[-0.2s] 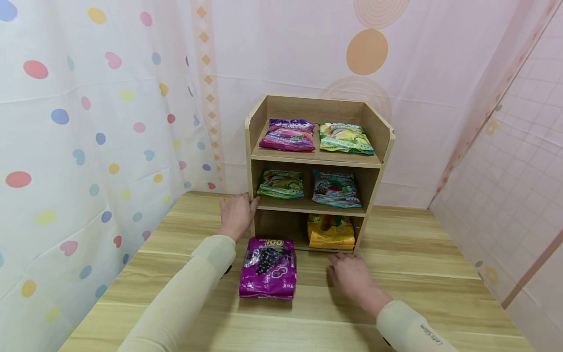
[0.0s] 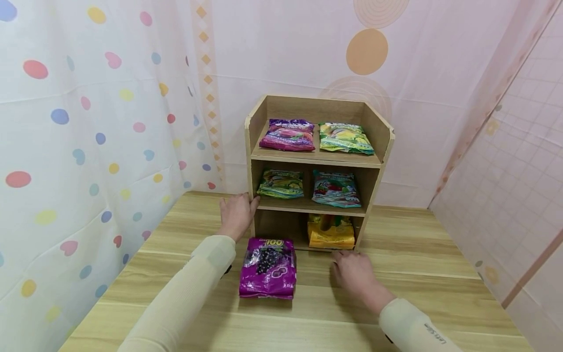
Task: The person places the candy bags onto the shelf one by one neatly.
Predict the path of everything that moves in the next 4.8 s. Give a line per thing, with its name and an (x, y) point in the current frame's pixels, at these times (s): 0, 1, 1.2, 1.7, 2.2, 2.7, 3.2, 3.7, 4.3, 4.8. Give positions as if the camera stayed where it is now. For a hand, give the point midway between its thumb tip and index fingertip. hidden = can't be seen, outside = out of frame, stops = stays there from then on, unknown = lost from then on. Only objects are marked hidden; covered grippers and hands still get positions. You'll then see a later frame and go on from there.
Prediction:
left hand: (242, 203) (243, 203) (243, 204) (243, 204) (243, 203) (243, 203) (239, 203) (226, 231) (235, 256) (239, 262)
right hand: (319, 258) (350, 225) (353, 219) (354, 209) stops

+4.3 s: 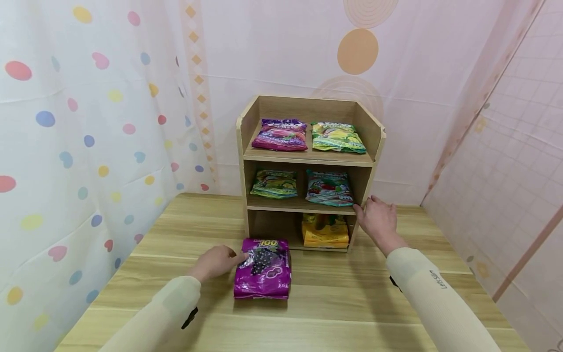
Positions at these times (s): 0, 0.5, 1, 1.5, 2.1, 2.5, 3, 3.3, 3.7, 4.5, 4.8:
purple grape candy bag: (263, 268) (263, 268) (264, 268) (266, 264) (274, 247) (273, 248) (274, 248) (274, 248) (274, 243) (275, 235) (275, 236)
left hand: (229, 257) (233, 263) (233, 263) (239, 252) (241, 236) (240, 238) (258, 258) (260, 264) (260, 256) (258, 247) (258, 250)

